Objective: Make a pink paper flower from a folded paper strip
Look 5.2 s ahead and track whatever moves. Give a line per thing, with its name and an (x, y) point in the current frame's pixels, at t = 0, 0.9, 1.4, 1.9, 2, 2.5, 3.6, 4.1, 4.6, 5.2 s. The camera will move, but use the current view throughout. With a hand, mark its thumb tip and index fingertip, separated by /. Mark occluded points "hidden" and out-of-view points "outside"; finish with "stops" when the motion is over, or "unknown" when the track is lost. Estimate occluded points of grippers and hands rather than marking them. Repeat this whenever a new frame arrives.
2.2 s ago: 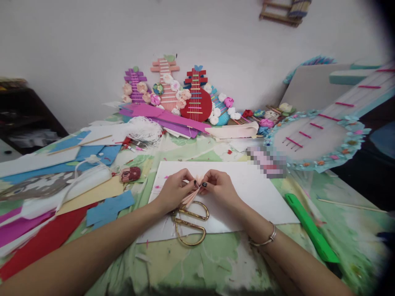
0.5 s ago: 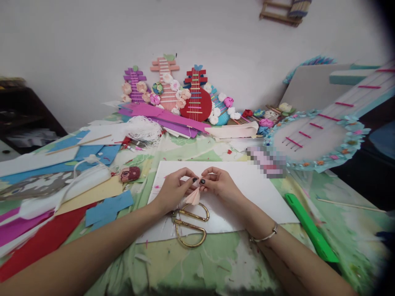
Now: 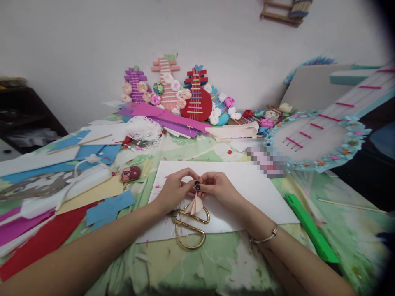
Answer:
pleated pink paper tied with white string: (197, 198) (197, 199) (197, 198) (197, 194) (196, 196) (197, 193) (204, 188) (203, 186) stops
left hand: (199, 181)/(199, 180) (196, 188)/(201, 190) (195, 187)/(199, 188) (195, 189)/(200, 188) (195, 188)/(199, 187) (194, 187)/(199, 185) (200, 183)/(198, 186) (196, 183)/(195, 186) (193, 184)/(195, 184) (193, 180)/(196, 183)
right hand: (198, 187)/(199, 186) (200, 188)/(204, 185) (201, 188)/(206, 183) (205, 189)/(208, 184) (204, 188)/(208, 184) (202, 186)/(206, 183) (201, 181)/(205, 181) (201, 181)/(205, 179) stops

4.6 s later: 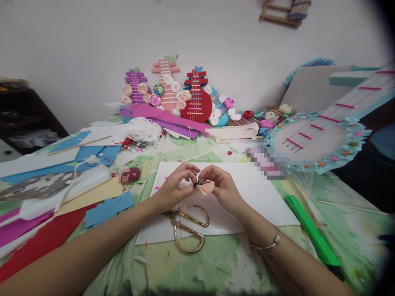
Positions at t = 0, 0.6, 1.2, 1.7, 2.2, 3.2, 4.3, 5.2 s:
pleated pink paper tied with white string: (204, 187) (202, 186) (201, 194) (202, 195) (201, 194) (198, 196) stops
right hand: (201, 186)/(203, 180) (201, 184)/(204, 178) (201, 184)/(199, 183) (203, 183)/(200, 184) (202, 182)/(202, 176) (202, 187)/(196, 183) stops

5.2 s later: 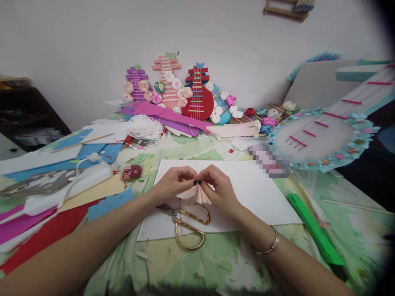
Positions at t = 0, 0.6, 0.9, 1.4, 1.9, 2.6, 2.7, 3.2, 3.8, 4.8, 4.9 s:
left hand: (198, 181)/(199, 182) (191, 182)/(195, 181) (189, 181)/(194, 181) (191, 180)/(193, 181) (193, 182)/(195, 182) (191, 186)/(194, 187) (191, 187)/(195, 187) (194, 185)/(198, 185) (192, 183)/(194, 184) (193, 188)/(197, 191) (193, 184)/(197, 187)

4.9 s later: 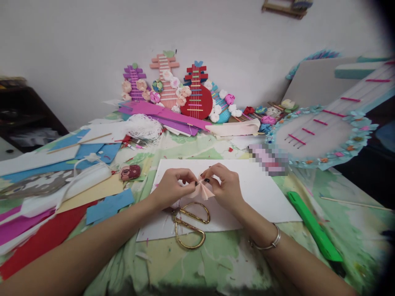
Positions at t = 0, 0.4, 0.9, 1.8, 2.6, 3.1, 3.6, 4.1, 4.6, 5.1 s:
pleated pink paper tied with white string: (202, 188) (201, 180) (206, 182) (205, 180) (201, 181) (202, 186) (200, 184) (204, 185) stops
left hand: (193, 184)/(197, 186) (194, 179)/(199, 179) (191, 181)/(196, 183) (202, 182)/(200, 184) (199, 181)/(196, 181) (199, 188)/(199, 187) (200, 186)/(198, 186) (202, 186)/(202, 187) (199, 184)/(200, 185) (198, 184)/(200, 184)
right hand: (211, 179)/(206, 180) (202, 174)/(200, 179) (203, 178)/(201, 174) (203, 178)/(201, 174) (205, 173)/(206, 171) (200, 181)/(202, 182) (204, 175)/(208, 179) (206, 173)/(210, 177) (203, 175)/(207, 178) (202, 178)/(202, 172)

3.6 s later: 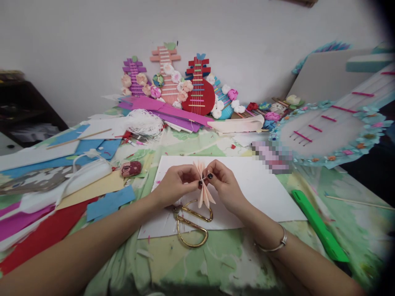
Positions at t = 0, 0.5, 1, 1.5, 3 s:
right hand: (207, 173)/(211, 176) (209, 170)/(213, 174) (206, 172)/(210, 176) (205, 176)/(205, 169) (208, 172)/(204, 173)

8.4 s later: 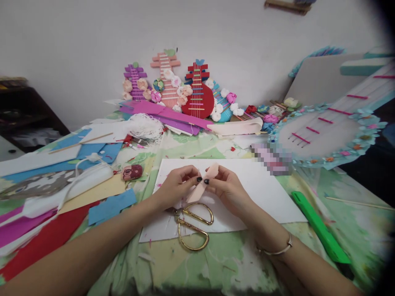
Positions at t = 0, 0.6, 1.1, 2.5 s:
pleated pink paper tied with white string: (204, 183) (208, 183) (212, 190) (214, 192)
left hand: (202, 178)/(200, 183) (207, 184)/(204, 182) (205, 193)/(204, 192) (208, 194)/(205, 195)
right hand: (207, 182)/(207, 173) (207, 186)/(206, 180) (208, 196)/(207, 188) (210, 195)/(211, 189)

